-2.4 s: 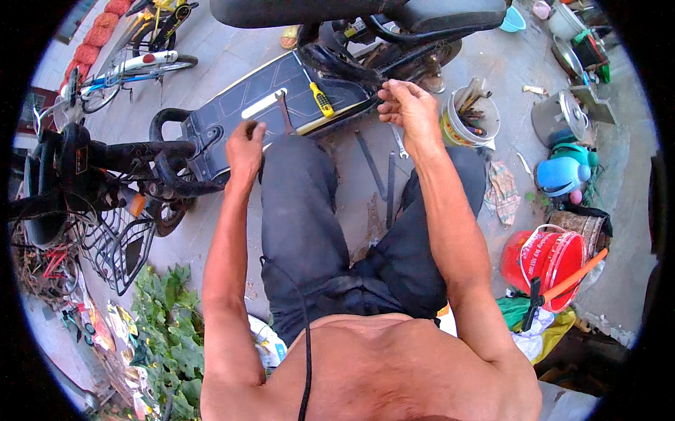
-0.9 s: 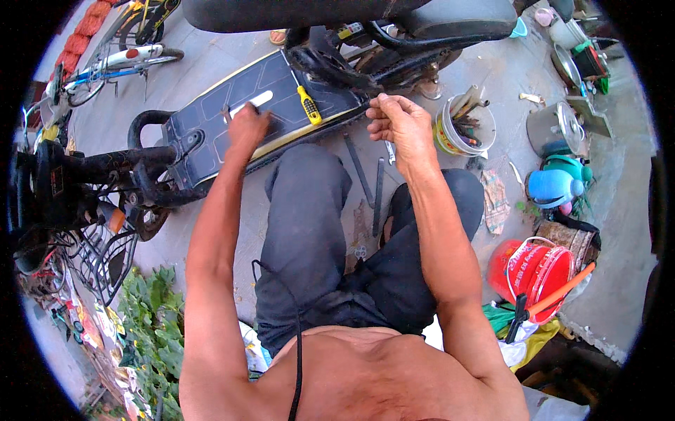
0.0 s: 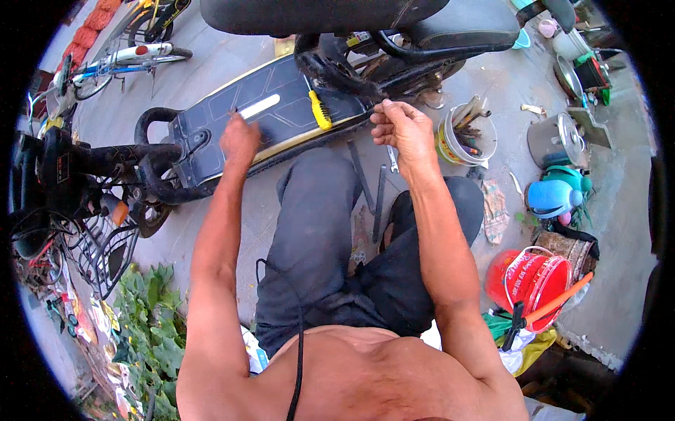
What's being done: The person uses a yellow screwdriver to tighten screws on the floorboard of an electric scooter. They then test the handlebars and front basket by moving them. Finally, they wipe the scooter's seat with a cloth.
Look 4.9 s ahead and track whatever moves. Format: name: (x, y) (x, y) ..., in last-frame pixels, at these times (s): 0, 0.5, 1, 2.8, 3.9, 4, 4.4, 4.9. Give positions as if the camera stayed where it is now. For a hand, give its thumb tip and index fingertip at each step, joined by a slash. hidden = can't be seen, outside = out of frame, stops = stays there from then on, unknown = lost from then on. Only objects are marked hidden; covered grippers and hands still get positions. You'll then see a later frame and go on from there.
yellow screwdriver: (317, 108) (317, 108) (317, 108) (321, 91) (370, 115) (373, 116) (376, 118) (366, 118)
rusty open-end wrench: (235, 118) (242, 125) (253, 145) (310, 111) (296, 99) stops
left hand: (256, 120)/(240, 120) (253, 136)/(242, 138) (256, 134)/(257, 140) (311, 78)/(313, 87) (300, 102)/(302, 107) (302, 99)/(302, 105) (291, 107)/(282, 109) (179, 187)/(179, 186)
right hand: (387, 102)/(378, 109) (388, 103)/(378, 112) (405, 110)/(393, 120) (344, 107)/(355, 110) (375, 130)/(388, 133) (377, 130)/(391, 136) (376, 129)/(392, 135) (369, 124)/(380, 123)

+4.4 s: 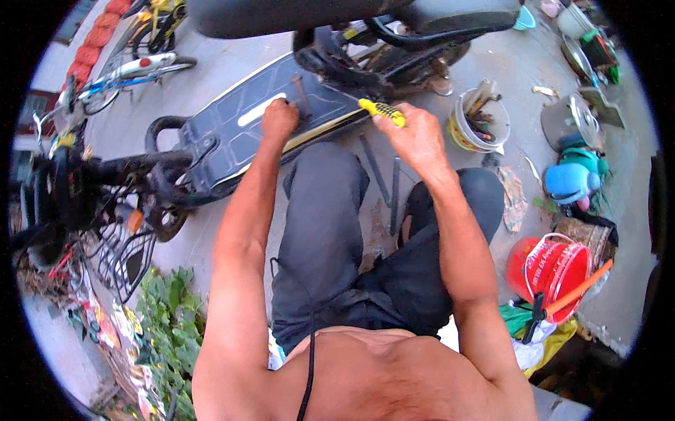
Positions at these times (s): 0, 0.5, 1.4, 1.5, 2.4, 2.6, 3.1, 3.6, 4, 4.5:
yellow screwdriver: (377, 108) (366, 110) (348, 109) (345, 108) stops
left hand: (294, 106)/(286, 108) (187, 194)/(188, 193) (25, 242)/(25, 239) (30, 237)/(31, 237) (96, 261)/(83, 266) (129, 245)/(109, 248) (127, 208)/(121, 210) (126, 219)/(122, 224) (119, 219)/(118, 223) (121, 223)/(119, 228)
right hand: (377, 119)/(395, 124) (368, 114)/(381, 113) (354, 112)/(366, 111) (350, 111)/(363, 110) (340, 108)/(354, 104) (345, 107)/(358, 104) (349, 106)/(363, 108) (346, 108)/(361, 106) stops

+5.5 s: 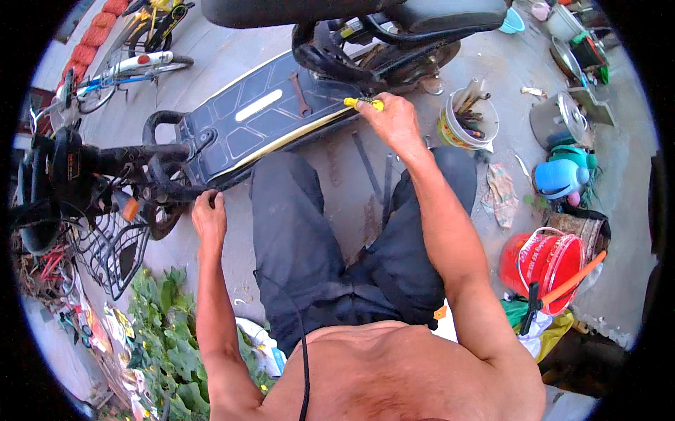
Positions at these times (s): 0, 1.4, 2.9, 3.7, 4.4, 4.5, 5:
yellow screwdriver: (356, 103) (369, 98) (341, 100) (343, 105) (347, 109) (347, 109) (352, 106)
left hand: (219, 195)/(214, 194) (225, 193)/(220, 192) (229, 213)/(226, 213) (232, 213)/(229, 213) (238, 215)/(234, 214) (236, 215)/(232, 213) (237, 141)/(228, 136)
right hand: (361, 105)/(376, 110) (369, 101)/(382, 107) (341, 108)/(351, 94) (343, 110)/(356, 105) (349, 112)/(360, 109) (349, 112)/(359, 109) (354, 110)/(365, 115)

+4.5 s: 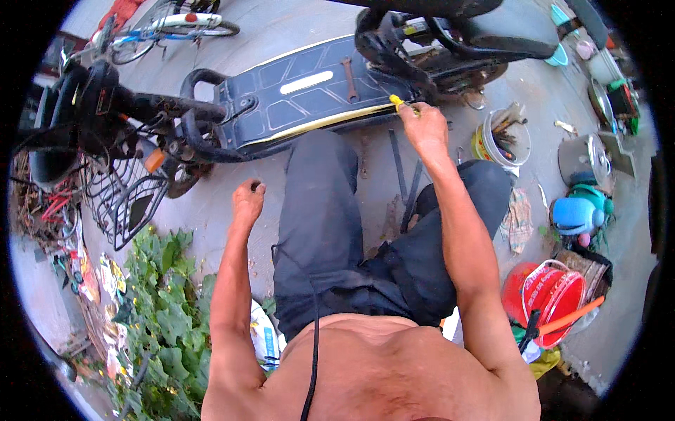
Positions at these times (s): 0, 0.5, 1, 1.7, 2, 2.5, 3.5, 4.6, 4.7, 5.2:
yellow screwdriver: (400, 103) (411, 100) (424, 91) (417, 87) (407, 89) (382, 92) stops
rusty open-end wrench: (350, 80) (350, 80) (350, 80) (343, 86) (346, 90) (331, 101) (311, 116) (380, 98) (395, 104) (368, 99)
left hand: (263, 186)/(259, 183) (282, 111)/(273, 105) (351, 92)/(331, 89) (338, 97)/(329, 100) (343, 93)/(346, 97) (331, 105)/(330, 108) (317, 122)/(317, 125) (313, 129)/(311, 124) (235, 135)/(231, 127) (113, 189)/(104, 187)
right hand: (402, 106)/(410, 106) (407, 105)/(415, 113) (401, 95)/(406, 104) (396, 93)/(403, 101) (395, 97)/(401, 103) (376, 104)/(388, 106) (379, 102)/(394, 99) (375, 90)/(368, 94) (387, 98)/(382, 99) (365, 107)/(364, 105)

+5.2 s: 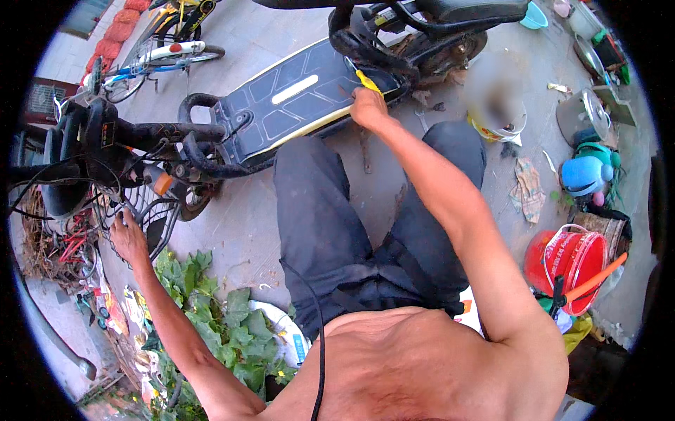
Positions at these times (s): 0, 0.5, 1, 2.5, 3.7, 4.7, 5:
rusty open-end wrench: (358, 95) (347, 64) (342, 67) (349, 76) stops
black electric scooter: (276, 99) (278, 100) (279, 100) (281, 97) (275, 102) (297, 88) (285, 93)
left hand: (128, 213)/(120, 212) (131, 193)/(125, 211) (132, 195)/(127, 214) (137, 191)/(131, 199) (133, 198)/(131, 210) (140, 193)/(133, 199) (141, 188)/(135, 197)
right hand: (356, 103)/(356, 101) (353, 77)/(351, 71) (348, 74)/(345, 69) (322, 92)/(328, 86) (263, 115)/(269, 115) (196, 132)/(204, 126) (80, 126)/(94, 119)

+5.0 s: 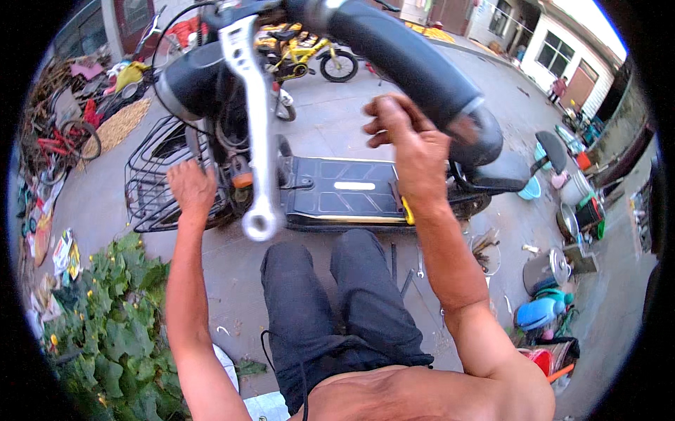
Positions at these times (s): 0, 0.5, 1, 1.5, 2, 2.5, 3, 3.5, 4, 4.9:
black electric scooter: (337, 185) (286, 175) (307, 173) (327, 184) (314, 183) (312, 183) (315, 182) (343, 185) (356, 184) (320, 199)
right hand: (387, 104)/(373, 106) (559, 126)/(483, 52) (518, 133)/(459, 57) outside outside outside/(368, 10) outside/(323, 13) outside/(334, 1) outside outside

